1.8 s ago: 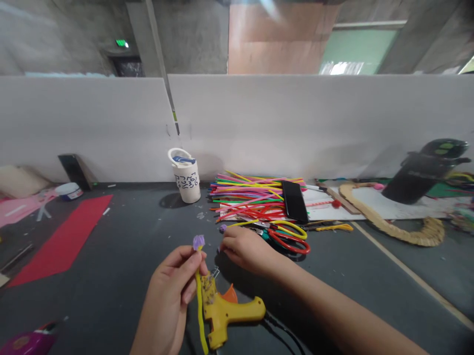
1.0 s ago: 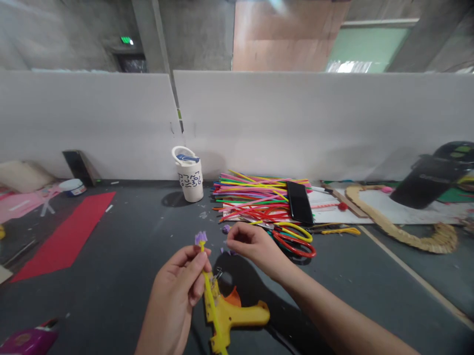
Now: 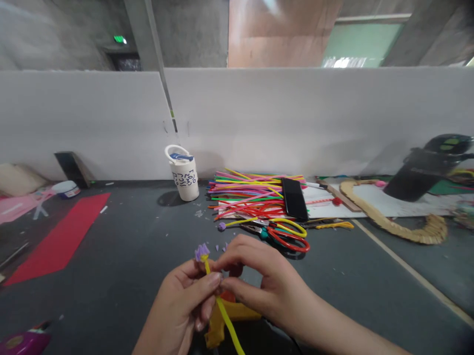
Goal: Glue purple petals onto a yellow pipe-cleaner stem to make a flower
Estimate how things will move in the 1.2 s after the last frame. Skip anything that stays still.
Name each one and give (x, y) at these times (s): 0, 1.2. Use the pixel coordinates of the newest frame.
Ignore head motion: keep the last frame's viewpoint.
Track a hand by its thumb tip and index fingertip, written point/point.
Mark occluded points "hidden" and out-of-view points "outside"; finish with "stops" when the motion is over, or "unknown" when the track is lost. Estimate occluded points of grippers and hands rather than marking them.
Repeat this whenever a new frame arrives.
yellow pipe-cleaner stem with purple flower head: (207, 264) (223, 274)
left hand: (224, 268)/(225, 274) (231, 281)/(229, 281)
right hand: (220, 282)/(213, 279) (239, 265)/(241, 279)

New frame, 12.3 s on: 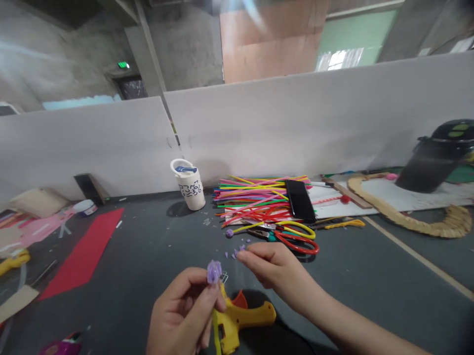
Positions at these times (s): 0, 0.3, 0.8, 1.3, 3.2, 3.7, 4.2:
yellow pipe-cleaner stem with purple flower head: (214, 279) (207, 269) (203, 259) (231, 289) (235, 287) (235, 285) (231, 279)
yellow hot glue gun: (233, 319) (230, 316) (254, 299) (347, 315) hidden hidden (302, 324)
left hand: (222, 278)/(220, 286) (206, 274)/(212, 277) (207, 259)/(208, 262) (239, 287)/(243, 294) (243, 286)/(243, 295) (243, 285)/(243, 294) (236, 275)/(236, 291)
right hand: (236, 252)/(256, 276) (265, 326)/(240, 301) (253, 298)/(252, 301) (309, 326)/(300, 330) unknown

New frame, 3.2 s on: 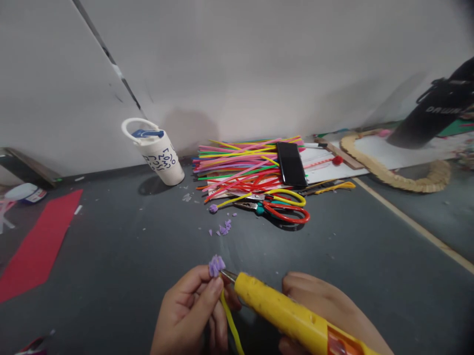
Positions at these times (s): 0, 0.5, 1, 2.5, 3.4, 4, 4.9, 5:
yellow pipe-cleaner stem with purple flower head: (218, 275) (217, 274) (211, 271) (190, 256) (199, 266) (197, 266) (207, 272) (207, 271)
yellow hot glue gun: hidden hidden (294, 311) (219, 307) stops
small purple petal: hidden hidden hidden hidden (208, 259) (210, 264) (209, 271) (209, 271)
left hand: (226, 275)/(227, 281) (226, 275)/(227, 281) (217, 267)/(218, 283) (197, 254)/(203, 265) (207, 266)/(211, 267) (205, 263)/(210, 268) (216, 271)/(220, 280) (215, 269)/(220, 280)

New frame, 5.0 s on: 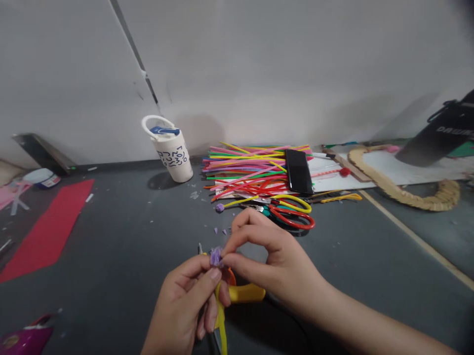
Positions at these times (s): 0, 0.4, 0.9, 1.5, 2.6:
yellow pipe-cleaner stem with purple flower head: (216, 264) (217, 265) (217, 265) (216, 268) (206, 299)
left hand: (225, 263)/(227, 274) (228, 266)/(232, 277) (227, 266)/(229, 277) (220, 269)/(226, 270) (194, 297)/(216, 276)
right hand: (222, 255)/(224, 264) (225, 253)/(223, 259) (227, 255)/(223, 260) (229, 268)/(221, 271) (253, 280)/(247, 291)

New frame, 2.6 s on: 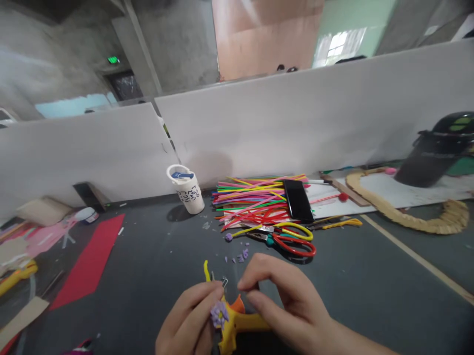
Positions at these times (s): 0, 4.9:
yellow pipe-cleaner stem with purple flower head: (218, 314) (269, 292)
right hand: (247, 293)/(242, 300) (275, 327)/(256, 293)

